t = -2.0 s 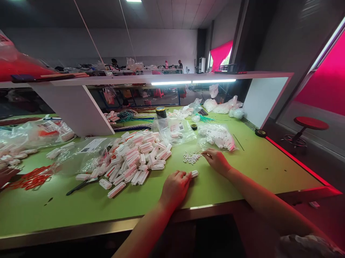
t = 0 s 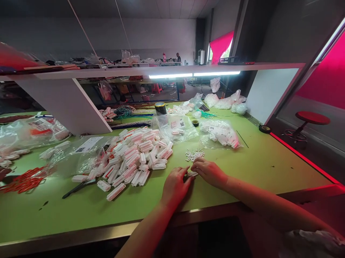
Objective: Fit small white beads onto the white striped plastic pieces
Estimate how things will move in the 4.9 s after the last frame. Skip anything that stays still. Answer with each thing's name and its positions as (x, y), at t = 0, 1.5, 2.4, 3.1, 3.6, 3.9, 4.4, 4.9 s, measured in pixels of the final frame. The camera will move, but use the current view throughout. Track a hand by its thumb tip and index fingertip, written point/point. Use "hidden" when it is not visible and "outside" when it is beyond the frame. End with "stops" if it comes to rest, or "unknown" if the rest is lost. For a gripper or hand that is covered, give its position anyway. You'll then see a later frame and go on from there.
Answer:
left hand: (190, 176)/(191, 168) (189, 177)/(190, 171) (189, 175)/(189, 163) (190, 175)/(189, 161) (190, 175)/(188, 161) (189, 176)/(189, 163) (190, 176)/(190, 168) (189, 177)/(191, 166)
right hand: (194, 167)/(191, 171) (201, 155)/(201, 157) (191, 168)/(188, 170) (193, 167)/(190, 170) (192, 172)/(191, 174) (193, 173)/(190, 174) (204, 151)/(204, 154) (199, 158)/(201, 157)

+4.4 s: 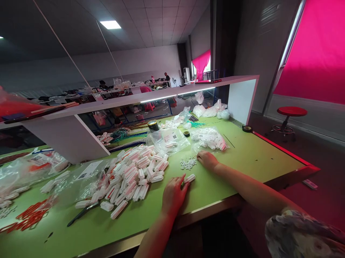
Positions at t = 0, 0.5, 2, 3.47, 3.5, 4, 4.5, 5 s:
left hand: (186, 182)/(186, 174) (186, 183)/(186, 173) (188, 182)/(186, 173) (185, 182)/(185, 179) stops
right hand: (198, 157)/(197, 160) (192, 164)/(194, 163) (188, 166)/(185, 169) (191, 168)/(191, 170) (192, 169)/(191, 170) (191, 172)/(191, 175) (193, 178)/(188, 179) (198, 162)/(197, 163)

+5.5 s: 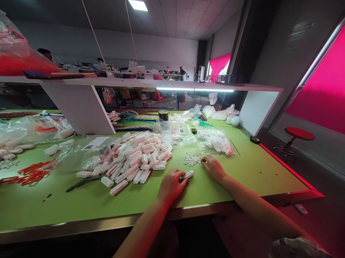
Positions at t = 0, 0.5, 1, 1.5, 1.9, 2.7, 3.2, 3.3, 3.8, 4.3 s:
right hand: (202, 162)/(201, 164) (201, 163)/(199, 165) (199, 166)/(198, 168) (195, 168)/(196, 168) (193, 168)/(193, 172) (197, 167)/(193, 167) (202, 157)/(200, 159) (201, 157)/(200, 159) (194, 163)/(194, 162) (190, 168)/(190, 172)

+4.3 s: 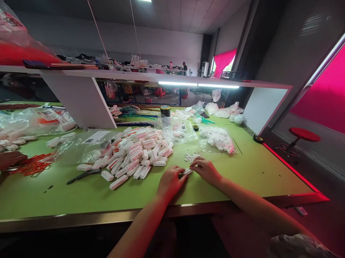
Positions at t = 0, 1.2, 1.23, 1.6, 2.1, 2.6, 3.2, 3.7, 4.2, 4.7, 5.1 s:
right hand: (190, 166)/(191, 169) (203, 154)/(202, 155) (203, 154)/(202, 155) (196, 160)/(194, 163) (190, 169)/(191, 172) (200, 156)/(198, 158) (202, 154)/(201, 156) (189, 166)/(189, 169) (189, 167)/(189, 170) stops

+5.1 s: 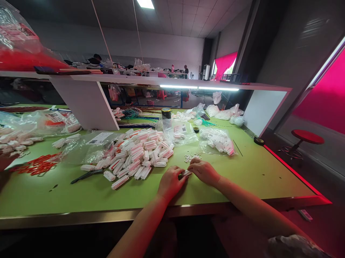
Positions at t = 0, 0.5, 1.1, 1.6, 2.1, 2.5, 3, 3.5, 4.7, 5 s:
right hand: (191, 168)/(187, 172) (191, 169)/(189, 173) (191, 168)/(189, 172) (190, 168)/(189, 170) (199, 162)/(195, 163) (205, 160)/(204, 161) (202, 157)/(201, 160) (203, 157)/(203, 160) (194, 167)/(193, 171) (193, 172)/(192, 175)

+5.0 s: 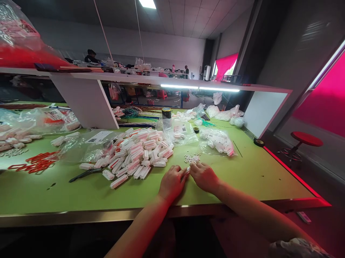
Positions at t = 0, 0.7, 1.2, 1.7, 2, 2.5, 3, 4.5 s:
left hand: (187, 173)/(187, 172) (185, 175)/(188, 170) (186, 174)/(187, 170) (187, 173)/(188, 171) (186, 174)/(189, 168) (185, 176)/(189, 169) (177, 171)/(185, 160) (183, 175)/(180, 176)
right hand: (192, 172)/(192, 175) (201, 155)/(199, 158) (192, 165)/(191, 167) (192, 169)/(190, 172) (194, 165)/(189, 166) (203, 156)/(200, 156) (201, 160)/(200, 162) (199, 163)/(198, 165)

